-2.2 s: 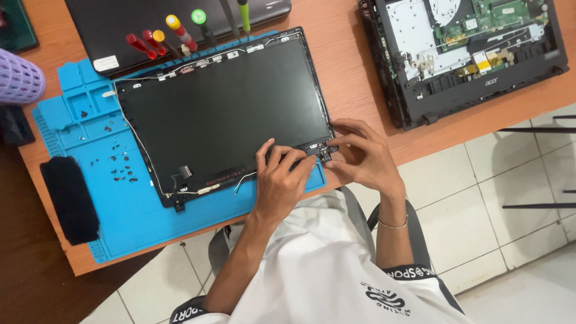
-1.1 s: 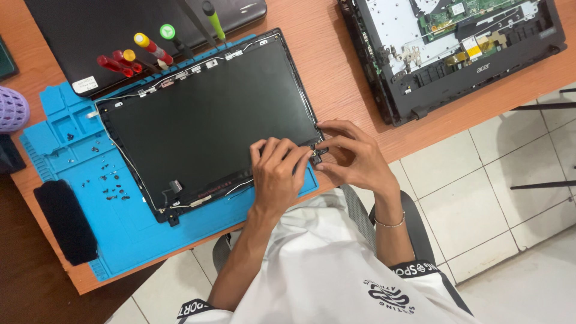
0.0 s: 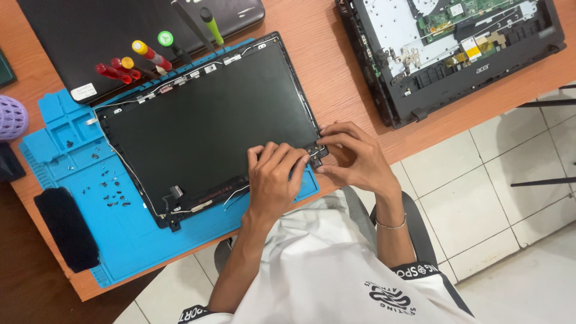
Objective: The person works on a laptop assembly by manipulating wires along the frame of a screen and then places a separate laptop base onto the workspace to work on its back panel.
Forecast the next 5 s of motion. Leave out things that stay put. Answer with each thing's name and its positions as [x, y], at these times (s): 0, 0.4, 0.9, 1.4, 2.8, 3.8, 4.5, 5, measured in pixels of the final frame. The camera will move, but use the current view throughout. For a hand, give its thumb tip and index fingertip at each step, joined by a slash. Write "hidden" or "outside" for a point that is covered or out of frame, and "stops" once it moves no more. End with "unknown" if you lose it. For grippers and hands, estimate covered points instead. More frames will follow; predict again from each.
left hand: [307, 158]/[305, 157] [312, 159]/[305, 157] [309, 152]/[307, 153] [314, 149]/[311, 149] [314, 141]/[312, 146] [316, 147]/[312, 147] stops
right hand: [319, 173]/[320, 143] [318, 173]/[320, 142] [319, 175]/[320, 141] [320, 173]/[321, 139] [321, 173]/[322, 138] [323, 173]/[328, 120] stops

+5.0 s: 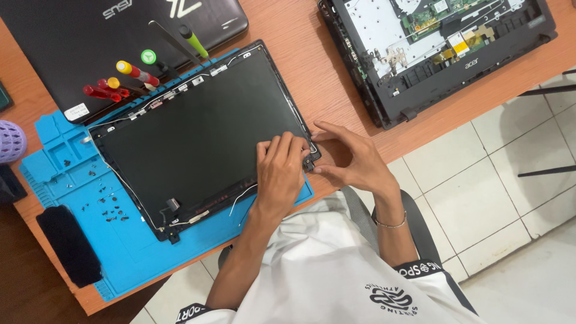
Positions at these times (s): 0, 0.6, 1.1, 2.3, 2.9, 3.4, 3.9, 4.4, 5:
thin white antenna wire: [311, 140] [312, 142] [310, 141] [302, 138] [298, 137] [296, 137] [289, 139] [285, 137] [283, 137]
left hand: [308, 148]/[305, 151] [307, 149]/[305, 152] [304, 150]/[303, 151] [291, 149]/[288, 151] [287, 152]/[283, 155] [282, 157]/[279, 160] [273, 162]/[271, 165] stops
right hand: [314, 175]/[317, 123] [314, 175]/[316, 121] [314, 176]/[317, 122] [310, 148]/[311, 115] [307, 145]/[307, 111] [303, 139]/[304, 116] [298, 134]/[299, 116] [294, 129]/[294, 116] [293, 124]/[293, 114]

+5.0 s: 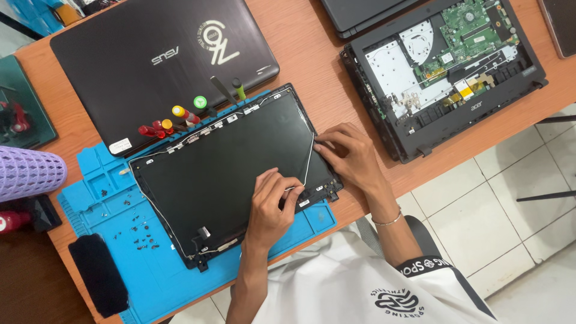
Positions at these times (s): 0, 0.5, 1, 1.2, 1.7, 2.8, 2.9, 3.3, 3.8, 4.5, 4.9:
thin white antenna wire: [310, 159] [309, 159] [309, 156] [310, 153] [305, 148] [306, 140] [306, 139] [311, 144] [307, 137] stops
left hand: [302, 185]/[298, 187] [302, 188]/[297, 184] [298, 178]/[295, 184] [314, 177]/[302, 176] [304, 154]/[303, 151] [302, 141]/[303, 142] [303, 139]/[301, 141] [316, 147]/[308, 145] [308, 137]/[304, 143] [309, 143]/[299, 140] [308, 143]/[304, 139]
right hand: [317, 147]/[318, 138] [318, 148]/[315, 138] [321, 147]/[315, 136] [322, 147]/[315, 134] [327, 146]/[322, 134] [328, 145]/[323, 131] [327, 145]/[322, 130] [329, 146]/[318, 131] [327, 142]/[321, 128] [313, 129]/[316, 120] [313, 127]/[315, 118]

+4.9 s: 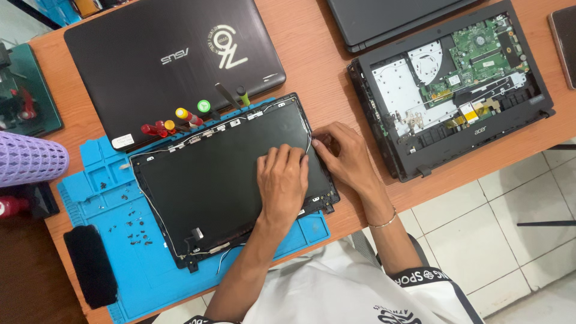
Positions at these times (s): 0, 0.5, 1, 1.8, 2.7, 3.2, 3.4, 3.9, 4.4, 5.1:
thin white antenna wire: [305, 153] [303, 152] [294, 147] [298, 153] [302, 154] [302, 151] [302, 150] [303, 148] [302, 145] [301, 159]
left hand: [307, 159]/[303, 155] [302, 157]/[299, 159] [291, 151]/[288, 152] [296, 161]/[293, 164] [304, 162]/[296, 155] [296, 172]/[297, 163] [292, 168]/[295, 162] [302, 154]/[299, 156] [293, 159]/[294, 153] [304, 169]/[295, 160]

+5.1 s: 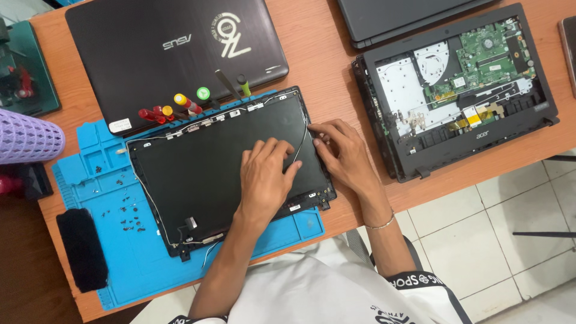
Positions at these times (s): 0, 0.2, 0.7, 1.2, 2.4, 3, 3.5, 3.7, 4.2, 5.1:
thin white antenna wire: [297, 154] [296, 156] [292, 164] [296, 167] [287, 151] [290, 136] [292, 123] [293, 121] [293, 116] [287, 111]
left hand: [299, 164]/[292, 154] [295, 180]/[285, 169] [283, 207]/[273, 202] [273, 199]/[270, 200] [289, 151]/[289, 151] [289, 138]/[287, 141] [290, 123]/[284, 127] [293, 122]/[287, 123] [292, 117]/[286, 118] [290, 112]/[283, 112]
right hand: [316, 142]/[311, 127] [315, 142]/[310, 126] [314, 141]/[308, 127] [309, 145]/[306, 129] [298, 145]/[296, 136] [301, 129]/[301, 120] [302, 127]/[303, 114] [301, 127]/[302, 114] [302, 126]/[301, 110] [298, 116]/[297, 102]

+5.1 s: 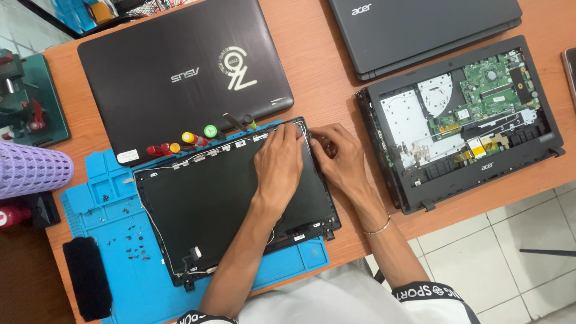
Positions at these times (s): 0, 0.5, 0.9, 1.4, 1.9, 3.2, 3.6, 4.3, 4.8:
thin white antenna wire: [301, 136] [297, 133] [299, 129] [295, 132] [293, 145] [311, 184] stops
left hand: [304, 138]/[296, 137] [299, 133]/[292, 133] [302, 125]/[296, 124] [298, 129]/[293, 127] [292, 147]/[288, 151] [256, 149]/[252, 149] stops
right hand: [312, 141]/[310, 128] [312, 140]/[311, 128] [312, 141]/[312, 129] [313, 141]/[311, 128] [308, 141]/[308, 134] [299, 128]/[299, 124] [300, 128]/[298, 125] [295, 131]/[297, 127] [295, 129]/[299, 127]

